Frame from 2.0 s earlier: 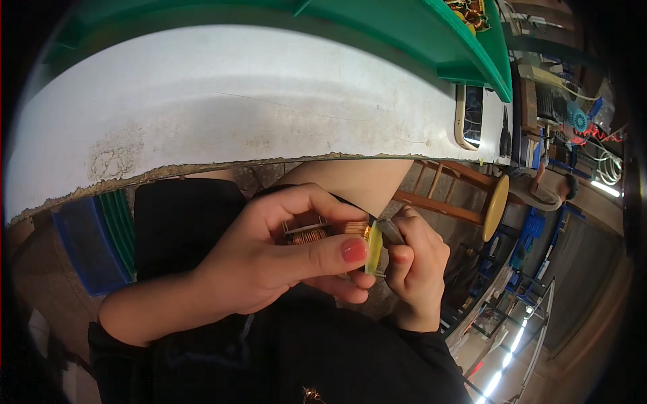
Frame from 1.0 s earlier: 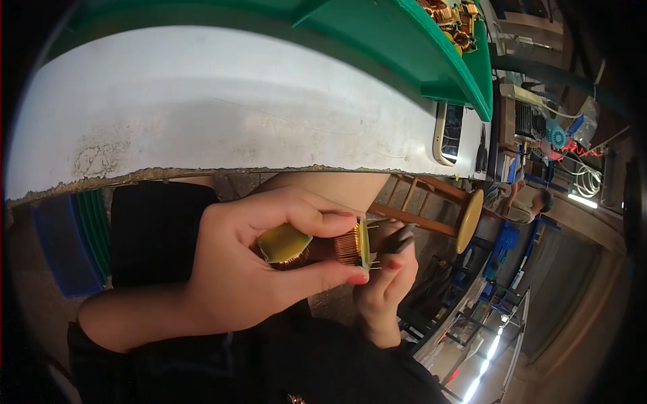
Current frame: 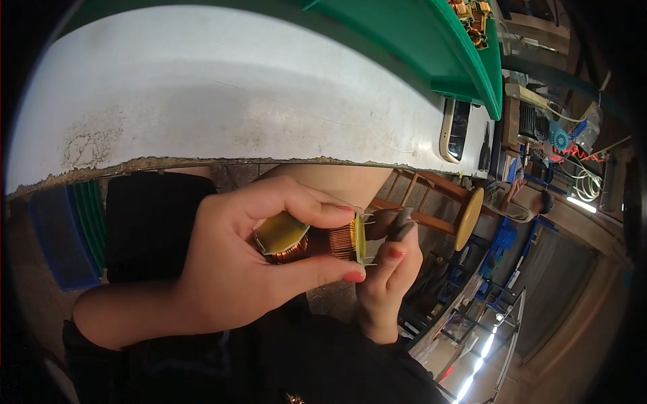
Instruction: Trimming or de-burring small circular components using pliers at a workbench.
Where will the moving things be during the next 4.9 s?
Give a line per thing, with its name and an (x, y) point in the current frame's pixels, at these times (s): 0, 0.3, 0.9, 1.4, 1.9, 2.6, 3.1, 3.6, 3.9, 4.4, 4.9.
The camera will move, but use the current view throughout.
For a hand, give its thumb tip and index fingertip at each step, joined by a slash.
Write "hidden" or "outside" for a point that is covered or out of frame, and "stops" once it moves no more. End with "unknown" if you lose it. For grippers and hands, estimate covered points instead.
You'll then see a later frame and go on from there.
green-handled pliers: (398, 226) (365, 228) (382, 228) (359, 225) (376, 268) (383, 278) (372, 280) (373, 281) (376, 279) (378, 291) (430, 294)
copper coil with yellow base: (348, 240) (344, 242) (345, 239) (340, 239) (354, 254) (350, 252) (349, 257) (349, 263) (353, 259) (362, 284) (378, 293)
copper coil with yellow base: (281, 236) (280, 238) (281, 237) (278, 237) (286, 250) (280, 248) (283, 251) (281, 257) (286, 256) (288, 284) (301, 302)
left hand: (335, 285)/(332, 231) (330, 286)/(327, 232) (335, 285)/(328, 233) (330, 284)/(322, 232) (340, 296)/(334, 243) (338, 295)/(335, 244) (337, 299)/(335, 248) (335, 301)/(331, 256) (343, 295)/(337, 255) (348, 303)/(348, 273) (359, 310)/(362, 282)
right hand: (366, 237)/(363, 224) (352, 237)/(355, 225) (363, 237)/(363, 225) (344, 234)/(353, 226) (372, 273)/(357, 248) (371, 284)/(359, 257) (361, 285)/(354, 256) (358, 286)/(358, 265) (360, 281)/(359, 260) (369, 301)/(361, 262) (411, 305)/(383, 265)

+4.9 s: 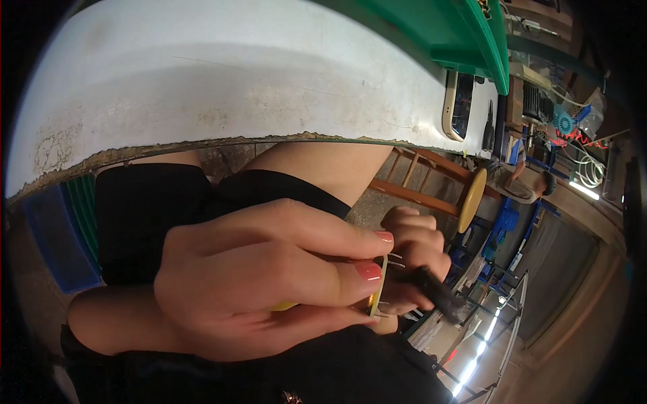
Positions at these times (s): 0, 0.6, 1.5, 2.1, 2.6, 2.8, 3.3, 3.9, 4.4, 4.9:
green-handled pliers: (433, 289) (390, 271) (432, 226) (402, 216) (342, 230) (338, 226) (342, 229) (369, 240) (333, 260) (300, 241)
copper coil with yellow base: (372, 293) (370, 310) hidden hidden hidden hidden hidden hidden hidden hidden
copper coil with yellow base: hidden hidden hidden hidden hidden hidden hidden hidden (243, 273) (268, 278)
left hand: (353, 310)/(351, 284) (350, 323)/(348, 311) unknown
right hand: (412, 302)/(381, 255) (362, 275)/(361, 231) (449, 247)/(397, 217) (410, 232)/(365, 208) (334, 240)/(332, 212) (324, 237)/(325, 209) (331, 239)/(332, 215) (379, 259)/(341, 251) (319, 304)/(302, 274) (292, 261)/(303, 238)

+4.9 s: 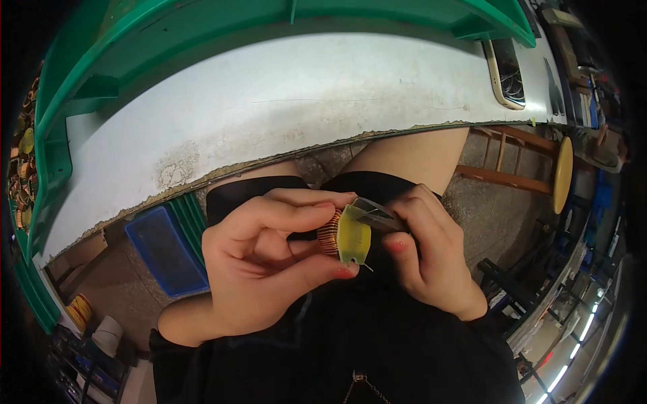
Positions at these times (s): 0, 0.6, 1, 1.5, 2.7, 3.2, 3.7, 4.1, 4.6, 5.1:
green-handled pliers: (382, 219) (383, 219) (384, 219) (386, 212) (389, 196) (392, 205) (381, 195) (381, 188) (434, 188) (395, 220)
copper coil with yellow base: (345, 235) (352, 236) (354, 235) (361, 224) (365, 207) (370, 216) (363, 206) (357, 196) (355, 188) (367, 204)
left hand: (338, 278)/(323, 211) (344, 278)/(335, 219) (348, 280)/(340, 222) (352, 266)/(341, 212) (338, 204)/(371, 180) (339, 216)/(372, 186) (360, 228)/(365, 175) (362, 236)/(345, 175) (364, 231)/(350, 163) (364, 241)/(359, 181)
right hand: (377, 237)/(385, 216) (378, 235)/(387, 214) (377, 234)/(389, 215) (374, 220)/(396, 205) (379, 214)/(387, 192) (381, 221)/(392, 196) (375, 216)/(395, 199) (375, 202)/(393, 188) (392, 210)/(399, 192) (379, 230)/(393, 202)

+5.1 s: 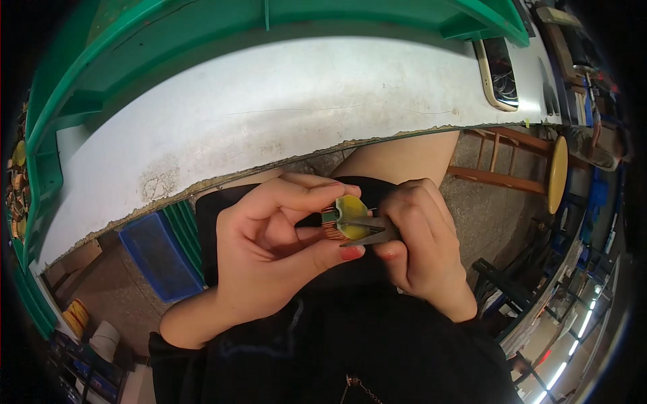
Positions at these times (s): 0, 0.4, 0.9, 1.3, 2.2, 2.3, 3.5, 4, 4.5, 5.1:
green-handled pliers: (379, 230) (375, 233) (449, 217) (412, 218) (398, 216) (395, 214) (415, 200) (423, 222) (426, 225) (433, 240)
copper coil with yellow base: (346, 218) (348, 224) (354, 231) (360, 238) (364, 235) (363, 230) (378, 217) (380, 244) (386, 251) (391, 265)
left hand: (346, 254)/(338, 193) (346, 256)/(342, 202) (342, 253)/(358, 198) (336, 234)/(371, 217) (345, 235)/(374, 222) (348, 237)/(363, 205) (375, 256)/(364, 204) (380, 287)/(373, 228) (382, 284)/(376, 241) (385, 293)/(378, 263)
right hand: (362, 242)/(377, 212) (358, 245)/(383, 221) (447, 224)/(427, 243) (429, 228)/(433, 248) (410, 233)/(425, 246) (410, 228)/(425, 244) (403, 219)/(411, 209) (408, 231)/(413, 205) (404, 235)/(414, 203) (421, 246)/(415, 205)

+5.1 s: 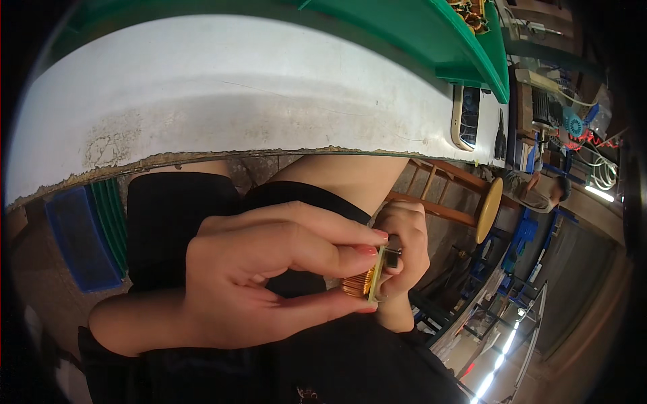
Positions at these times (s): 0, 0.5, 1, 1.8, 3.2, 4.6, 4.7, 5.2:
green-handled pliers: (393, 255) (387, 238) (382, 280) (447, 261) (332, 209) (404, 221) (400, 228) (406, 246)
copper coil with yellow base: (363, 276) (361, 257) (361, 264) (363, 277) hidden hidden hidden hidden
copper coil with yellow base: hidden hidden hidden hidden outside (268, 255) (267, 252) (263, 245)
left hand: (350, 304)/(358, 273) (352, 296)/(357, 251) (353, 299)/(355, 252) (348, 306)/(349, 274) outside (321, 311)/(345, 225) (318, 304)/(351, 211) (319, 287)/(344, 205)
right hand: (385, 260)/(374, 220) (383, 244)/(372, 222) (372, 274)/(361, 240) (443, 285)/(403, 260) (329, 224)/(330, 207) (417, 232)/(380, 213) (412, 244)/(373, 214) (409, 267)/(370, 232)

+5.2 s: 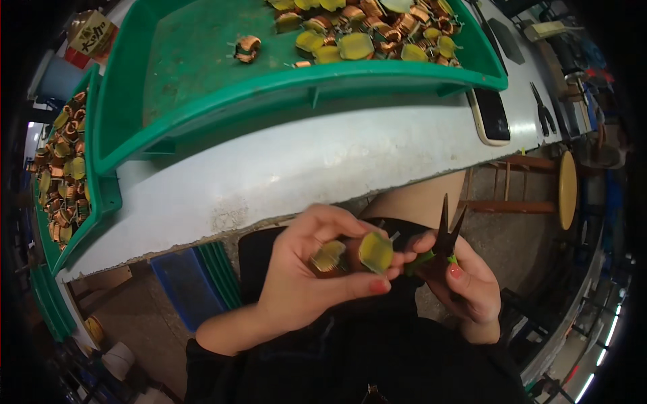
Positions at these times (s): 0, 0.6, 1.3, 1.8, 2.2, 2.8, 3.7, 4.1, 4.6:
green-handled pliers: (444, 247) (418, 243) (411, 251) (409, 246) (462, 233) (414, 244) (411, 239) (409, 229) (422, 255)
copper coil with yellow base: (372, 252) (378, 249) (385, 261) (387, 256) (390, 239) (398, 251) (392, 247) (390, 234) (388, 242)
copper coil with yellow base: (329, 259) (332, 255) (336, 262) (339, 265) (343, 246) (350, 251) (347, 255) (346, 244) (339, 251)
left hand: (372, 286)/(374, 225) (382, 285)/(367, 230) (385, 295)/(373, 248) (389, 286)/(374, 245) (392, 267)/(380, 227) (376, 246)/(393, 233) (398, 272)/(386, 227) (397, 269)/(388, 226) (392, 275)/(383, 224)
right hand: (449, 264)/(414, 241) (414, 261)/(419, 248) (407, 265)/(412, 256) (402, 254)/(413, 243) (431, 248)/(433, 241) (410, 257)/(413, 242) (403, 251)/(415, 240) (404, 244)/(414, 233) (417, 261)/(421, 244)

